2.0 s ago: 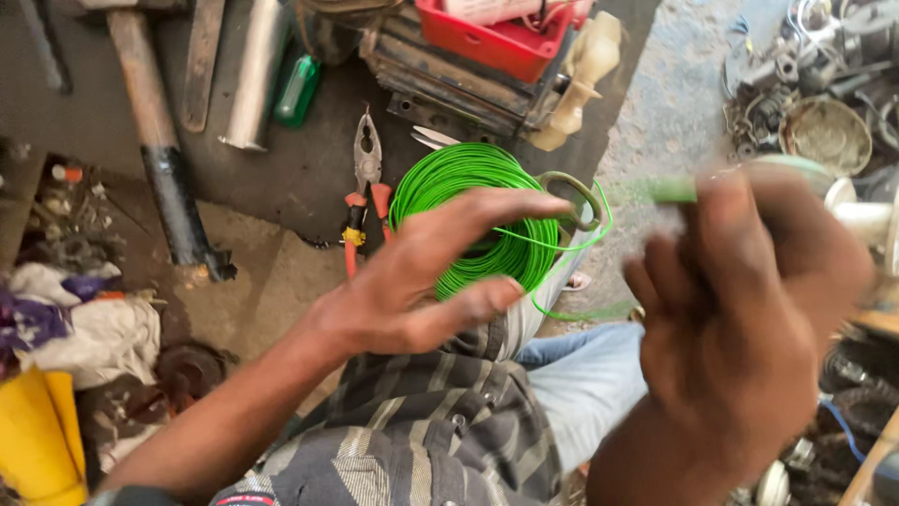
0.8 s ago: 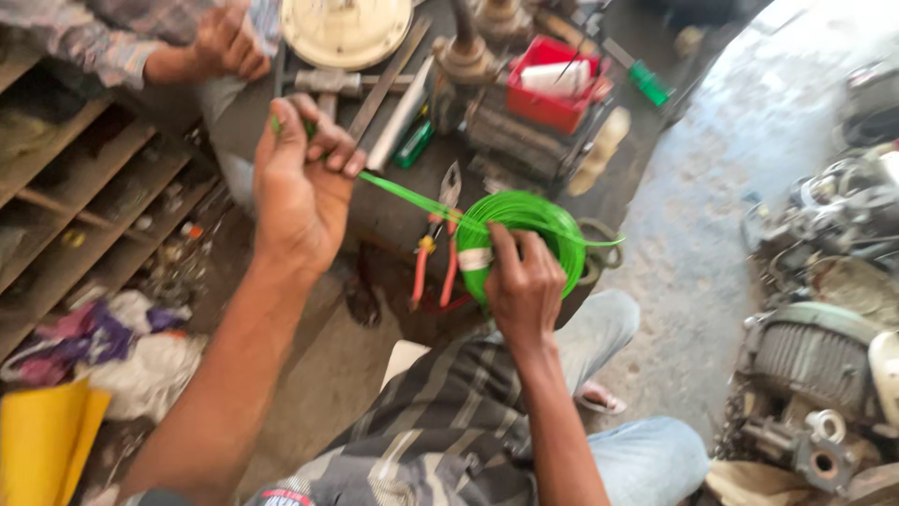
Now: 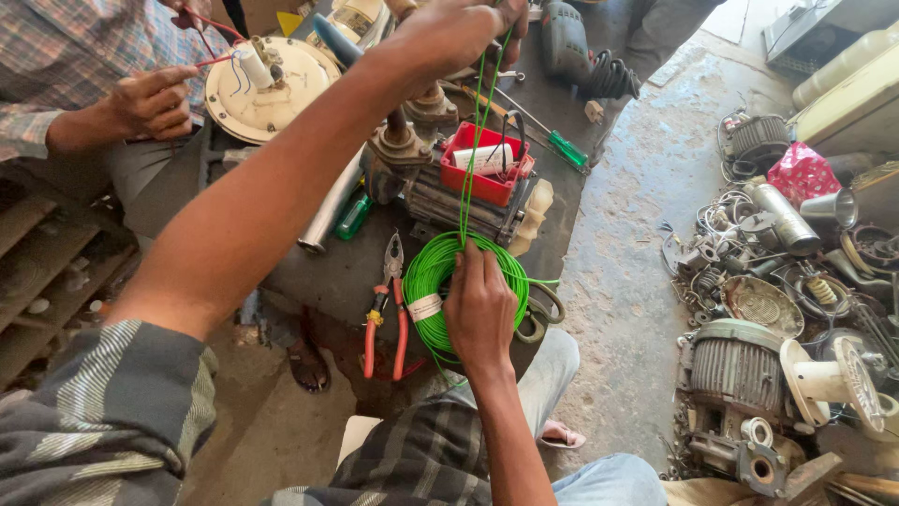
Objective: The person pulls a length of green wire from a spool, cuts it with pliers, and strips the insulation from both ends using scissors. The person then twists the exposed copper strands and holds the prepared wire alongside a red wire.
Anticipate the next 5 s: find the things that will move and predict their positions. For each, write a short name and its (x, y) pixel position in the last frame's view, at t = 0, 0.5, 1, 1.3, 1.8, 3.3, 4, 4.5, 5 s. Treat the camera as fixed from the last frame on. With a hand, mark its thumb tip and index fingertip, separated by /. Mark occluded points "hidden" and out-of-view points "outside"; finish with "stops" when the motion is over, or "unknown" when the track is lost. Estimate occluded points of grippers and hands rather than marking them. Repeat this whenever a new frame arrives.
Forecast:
coil of green wire: (464, 292) (464, 299) (467, 301) (464, 301) (468, 299) (462, 312) stops
red-handled pliers: (389, 298) (389, 298) (389, 298) (389, 298) (389, 298) (448, 379) (400, 380) (406, 353) (411, 347)
length of green wire: (478, 119) (349, 273) (329, 275) (300, 278) (296, 273) (285, 286) (281, 302) stops
left hand: (511, 13)/(514, 39) (248, 240)/(243, 225) (437, 320)/(435, 308) (402, 309)/(401, 297) (394, 308)/(394, 297) (390, 306)/(393, 299) (384, 315)/(385, 306) (376, 321)/(377, 310) (375, 326)/(377, 314)
right hand: (460, 261)/(467, 242) (450, 295)/(449, 286) (457, 311)/(454, 303) (409, 347)/(474, 303) (448, 337)/(484, 306) (417, 455)/(413, 406) (398, 469)/(381, 423) (399, 426)/(383, 388) (401, 414)/(395, 396)

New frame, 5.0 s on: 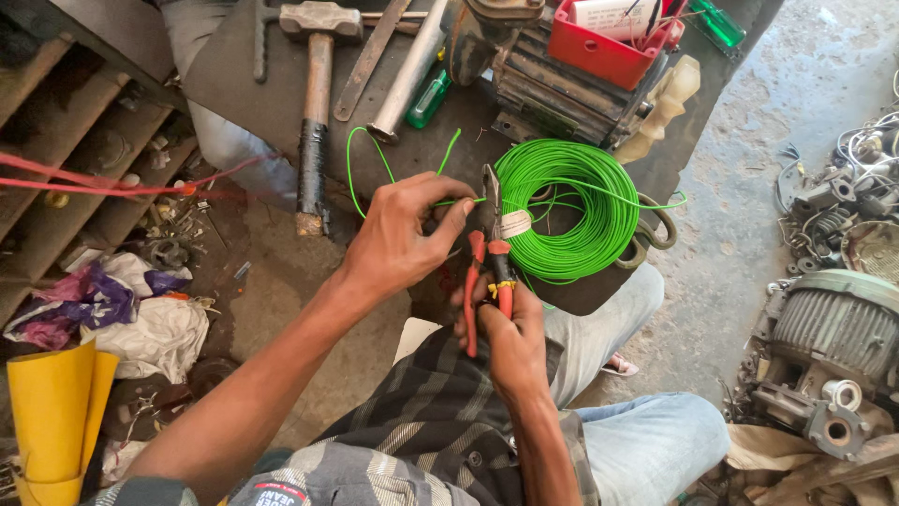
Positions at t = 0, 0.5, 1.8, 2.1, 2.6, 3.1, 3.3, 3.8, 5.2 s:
red-handled pliers: (490, 247) (538, 237) (500, 251) (491, 252) (490, 246) (496, 252) (501, 258) (505, 247) (496, 252)
length of green wire: (354, 162) (390, 205) (468, 163) (459, 159) (456, 158) (462, 165) (466, 168) (476, 165) (476, 179)
left hand: (465, 204)/(468, 191) (452, 313)/(462, 294) (485, 209)/(479, 198) (475, 206)/(471, 196) (473, 203)/(469, 195) (474, 209)/(474, 200) (479, 216)/(478, 207) (483, 208)/(481, 205) (476, 224)/(479, 220)
right hand: (481, 313)/(476, 294) (535, 305)/(530, 285) (506, 303)/(493, 287) (492, 317)/(476, 285) (481, 304)/(478, 287) (482, 280)/(491, 265) (475, 272)/(491, 266) stops

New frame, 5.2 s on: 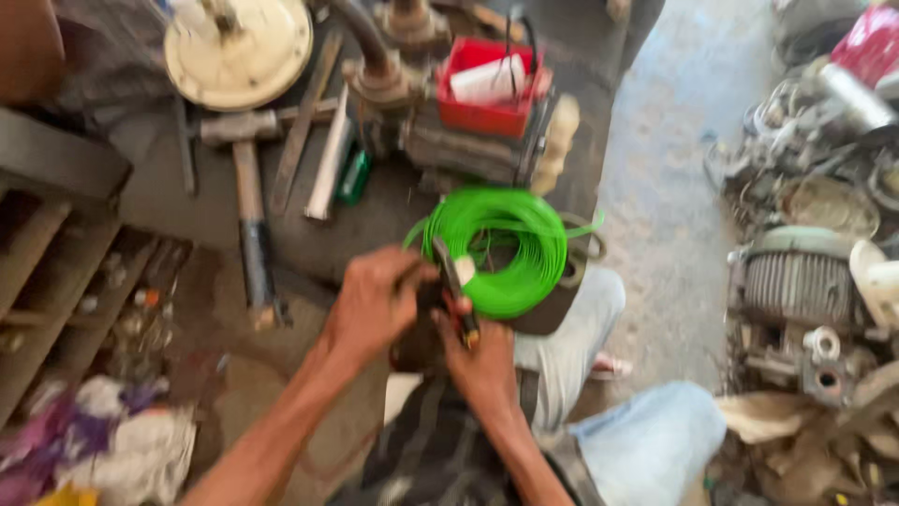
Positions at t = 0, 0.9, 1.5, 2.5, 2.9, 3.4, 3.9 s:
red-handled pliers: (454, 295) (457, 298) (454, 309) (462, 308) stops
length of green wire: (416, 236) (405, 227) (396, 284) (414, 323) (416, 325) hidden hidden
left hand: (426, 276)/(428, 272) (426, 269)/(423, 259) (424, 275)/(427, 286) (431, 276)/(437, 295) (433, 276)/(438, 293) (436, 278)/(429, 273) (431, 269)/(424, 270)
right hand: (436, 316)/(451, 303) (445, 319)/(453, 316) (441, 323)/(441, 335) (446, 320)/(449, 311) (447, 322)/(453, 319) (450, 322)/(450, 336) (449, 323)/(449, 335)

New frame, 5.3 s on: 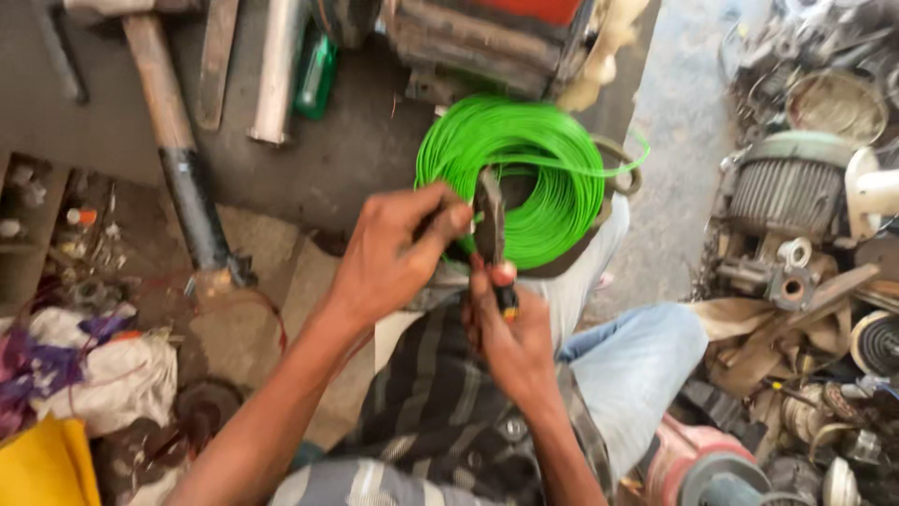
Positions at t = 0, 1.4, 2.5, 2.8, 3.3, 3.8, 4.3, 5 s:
red-handled pliers: (496, 257) (505, 279) (502, 282) (502, 281) (513, 281) (513, 285) (527, 294) (522, 311)
length of green wire: (471, 221) (435, 257) (458, 254) (440, 254) hidden hidden hidden hidden
left hand: (460, 210)/(453, 217) (482, 254)/(477, 255) (484, 255)/(480, 253) (479, 255)/(474, 253) (484, 263)/(478, 252) (484, 260)/(477, 252) (495, 273)/(489, 268) (495, 281)/(490, 268)
right hand: (480, 281)/(473, 311) (486, 288)/(473, 287) (495, 296)/(482, 292) (487, 295)/(490, 290) (504, 298)/(495, 299) (504, 305)/(508, 320) (508, 315)/(500, 326) (514, 326)/(502, 317)

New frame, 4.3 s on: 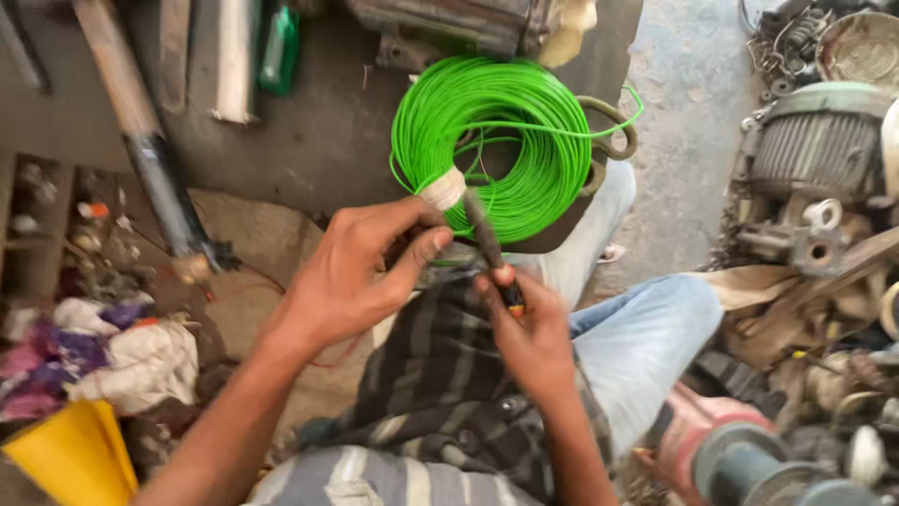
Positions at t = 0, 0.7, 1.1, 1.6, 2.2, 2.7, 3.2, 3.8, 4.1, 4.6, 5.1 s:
red-handled pliers: (494, 263) (490, 281) (470, 282) (471, 281) (469, 269) (480, 258) (483, 263) (488, 267) (488, 262) (487, 261) (483, 254)
length of green wire: hidden hidden (415, 244) (412, 246) (412, 258) (427, 276) (411, 246) (419, 244) (412, 248) (407, 246) (401, 234)
left hand: (442, 238)/(438, 233) (442, 247)/(439, 233) (439, 251)/(442, 233) (439, 243)/(443, 234) (434, 234)/(446, 234) (439, 227)/(453, 246) (439, 236)/(441, 226) (446, 238)/(445, 226) (446, 234)/(453, 242) (443, 232)/(455, 241) (437, 224)/(440, 222)
right hand: (472, 287)/(467, 300) (479, 299)/(470, 290) (466, 300)/(445, 294) (460, 299)/(448, 292) (457, 288)/(453, 290) (457, 273)/(460, 270) (476, 284)/(470, 296) (478, 283)/(470, 287) (467, 273)/(468, 274) stops

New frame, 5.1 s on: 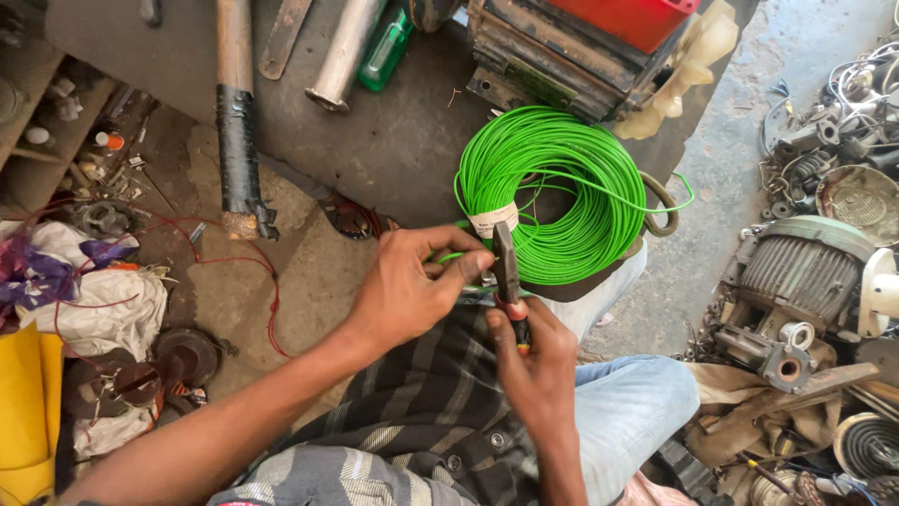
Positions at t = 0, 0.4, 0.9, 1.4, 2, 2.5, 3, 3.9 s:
coil of green wire: (551, 194) (551, 194) (551, 194) (551, 194) (551, 194) (551, 194) (564, 201) (881, 497)
red-handled pliers: (511, 298) (518, 299) (532, 297) (536, 308) (419, 257) (405, 133) stops
length of green wire: (447, 259) (449, 246) (475, 244) (389, 241) (262, 237) (273, 188) (316, 157) (525, 217)
left hand: (486, 258)/(486, 257) (494, 256)/(489, 254) (514, 255)/(514, 253) (501, 263)/(495, 259) (166, 133)/(198, 156) (276, 195)/(253, 170) (340, 175)/(327, 150) (537, 287)/(557, 271)
right hand: (493, 312)/(497, 315) (507, 310)/(510, 313) (514, 305)/(512, 315) (522, 310)/(509, 316) (404, 295)/(421, 266) (440, 268)/(480, 228) (530, 258)/(572, 239) outside

